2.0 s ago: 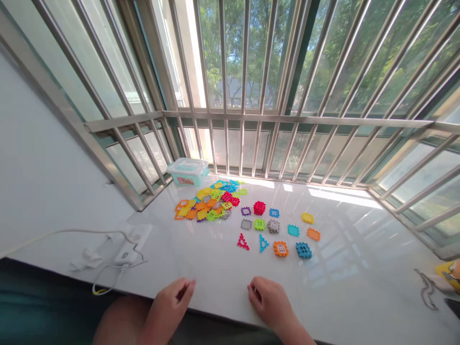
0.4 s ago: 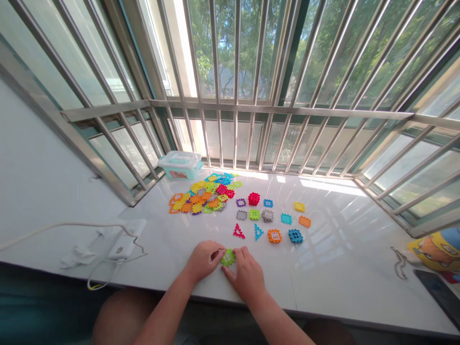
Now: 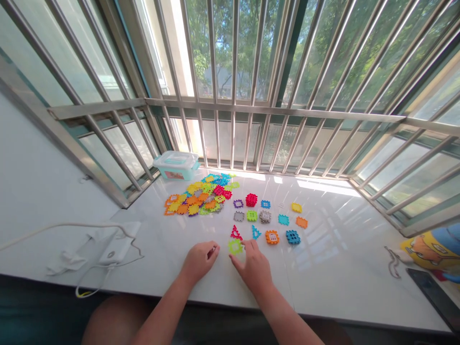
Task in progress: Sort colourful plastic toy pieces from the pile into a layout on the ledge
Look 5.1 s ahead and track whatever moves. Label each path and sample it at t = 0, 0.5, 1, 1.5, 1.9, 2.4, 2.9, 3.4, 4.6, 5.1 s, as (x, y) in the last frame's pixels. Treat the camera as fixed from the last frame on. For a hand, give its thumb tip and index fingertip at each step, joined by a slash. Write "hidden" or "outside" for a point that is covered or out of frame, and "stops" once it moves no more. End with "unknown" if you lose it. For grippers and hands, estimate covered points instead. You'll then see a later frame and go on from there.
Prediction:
lime green square piece: (236, 247) (252, 215) stops
solid orange square piece: (210, 205) (210, 205) (210, 205) (210, 205) (210, 205) (211, 207) (215, 235) (217, 238) (304, 220) (302, 220)
left hand: (217, 247)/(218, 253) (215, 246)/(214, 253) (215, 245)/(213, 252) (210, 240)/(211, 242) (207, 219)/(206, 209) (208, 213)/(208, 211) (215, 246)/(214, 240) (209, 238)/(212, 236) (211, 239)/(210, 243) (211, 240)/(211, 243)
right hand: (234, 255)/(241, 244) (250, 215)/(258, 214) (248, 216)/(258, 215) (236, 263)/(239, 270) (236, 262)/(240, 269) (236, 261)/(241, 269) (236, 261)/(240, 268) (216, 251)/(225, 235) (301, 223)/(311, 225) (300, 224)/(308, 224)

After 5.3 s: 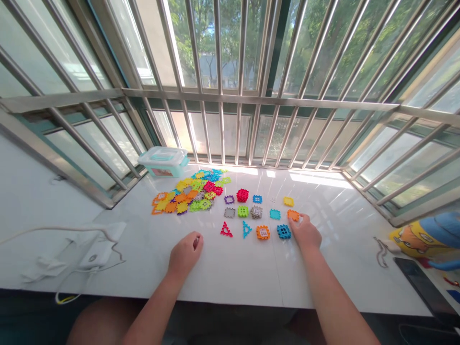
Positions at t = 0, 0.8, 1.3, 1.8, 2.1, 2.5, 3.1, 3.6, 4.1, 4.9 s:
lime green square frame piece: (205, 204) (203, 204) (208, 228) (210, 230) (210, 231) (211, 232) (236, 213) (241, 210) stops
left hand: (200, 239)/(200, 242) (205, 209)/(198, 204) (205, 236)/(202, 226) (208, 239)/(203, 231) (208, 239)/(203, 230) (209, 241)/(205, 232) (208, 239)/(206, 231) (206, 237)/(205, 233) (206, 235)/(204, 233) (201, 220)/(197, 209)
right hand: (291, 218)/(301, 217) (291, 217)/(301, 218) (298, 216)/(304, 218) (217, 249)/(222, 231) (212, 241)/(217, 227) (215, 241)/(219, 229) (238, 218)/(245, 210) (243, 215)/(249, 209) (244, 215)/(249, 213) (225, 263)/(224, 264)

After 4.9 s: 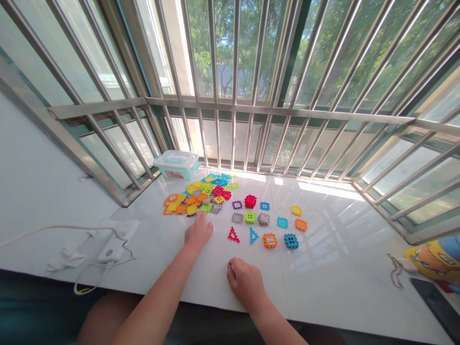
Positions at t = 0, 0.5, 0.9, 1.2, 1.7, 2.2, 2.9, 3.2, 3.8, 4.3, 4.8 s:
lime green square piece: (206, 208) (207, 226) (215, 233) (215, 233) (217, 236) (226, 252) (226, 255) (227, 254) (251, 217) stops
left hand: (210, 223)/(206, 212) (210, 227)/(208, 222) (209, 234)/(212, 233) (214, 237)/(210, 227) (219, 242)/(213, 234) (228, 262)/(222, 248) (226, 261)/(221, 251) (224, 255)/(221, 239) (216, 239)/(212, 247) stops
right hand: (232, 268)/(231, 270) (232, 267)/(232, 268) (232, 266)/(231, 267) (232, 266)/(231, 267) (232, 264)/(232, 261) (232, 261)/(235, 252) (231, 264)/(233, 252) (230, 262)/(235, 253) (252, 220)/(257, 214) (252, 220)/(257, 216) (236, 242)/(239, 240)

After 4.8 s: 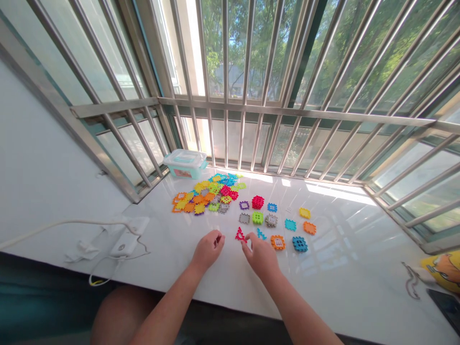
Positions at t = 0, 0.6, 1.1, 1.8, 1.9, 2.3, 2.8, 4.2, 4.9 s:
lime green square frame piece: (213, 207) (213, 207) (216, 208) (218, 210) (219, 210) (219, 210) (218, 215) (235, 255) (239, 245)
left hand: (223, 237)/(220, 243) (222, 230)/(223, 222) (216, 213)/(214, 211) (218, 214)/(215, 212) (218, 214)/(216, 213) (220, 215)/(217, 213) (216, 220)/(215, 222) (228, 253)/(229, 256) (224, 246)/(224, 251)
right hand: (244, 243)/(247, 241) (239, 260)/(242, 264) (240, 260)/(242, 264) (240, 260)/(242, 264) (240, 260)/(242, 264) (240, 260)/(242, 264) (240, 259)/(242, 263) (235, 261)/(240, 253) (240, 254)/(246, 244)

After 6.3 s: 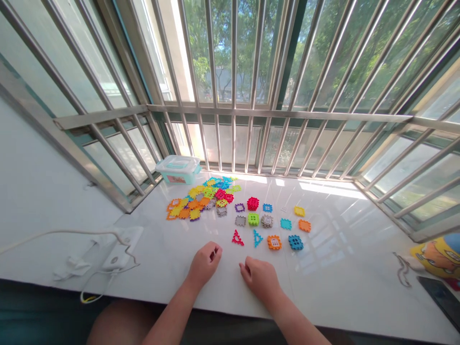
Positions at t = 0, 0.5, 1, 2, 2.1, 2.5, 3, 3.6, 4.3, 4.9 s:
lime green square frame piece: (221, 203) (221, 203) (222, 203) (220, 244) (219, 252) (220, 254) (232, 263) (236, 261) (253, 215) (252, 217)
left hand: (220, 248)/(219, 256) (219, 236)/(220, 239) (219, 207)/(220, 205) (214, 252)/(218, 249) (213, 259)/(217, 256) (217, 262)/(220, 254) (221, 256)/(225, 249) (209, 227)/(208, 232) stops
right hand: (242, 264)/(248, 271) (244, 264)/(247, 273) (244, 264)/(248, 272) (244, 264)/(249, 272) (244, 264)/(249, 272) (244, 264)/(248, 272) (241, 269)/(241, 261) (243, 269)/(243, 265) (258, 220)/(260, 217) (258, 222)/(260, 219)

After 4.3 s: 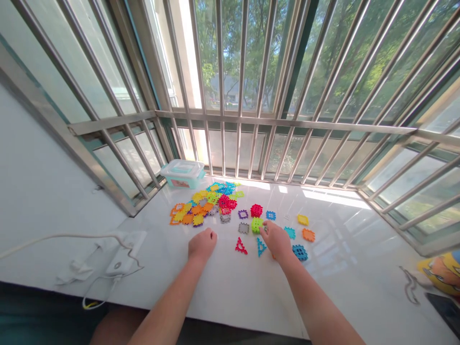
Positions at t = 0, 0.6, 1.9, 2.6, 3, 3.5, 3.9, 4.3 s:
solid orange square piece: (208, 207) (208, 207) (208, 207) (209, 206) (213, 212) (228, 262) (240, 273) (240, 270)
left hand: (212, 233)/(211, 238) (212, 233)/(211, 238) (211, 231)/(208, 240) (210, 210)/(207, 212) (213, 217)/(211, 213) (226, 270)/(226, 263) (236, 282)/(236, 271) (215, 234)/(212, 239)
right hand: (262, 228)/(264, 225) (262, 231)/(264, 227) (253, 270)/(256, 275) (253, 269)/(256, 274) (254, 269)/(256, 274) (251, 271)/(255, 274) (246, 282)/(247, 268) (248, 279)/(249, 273)

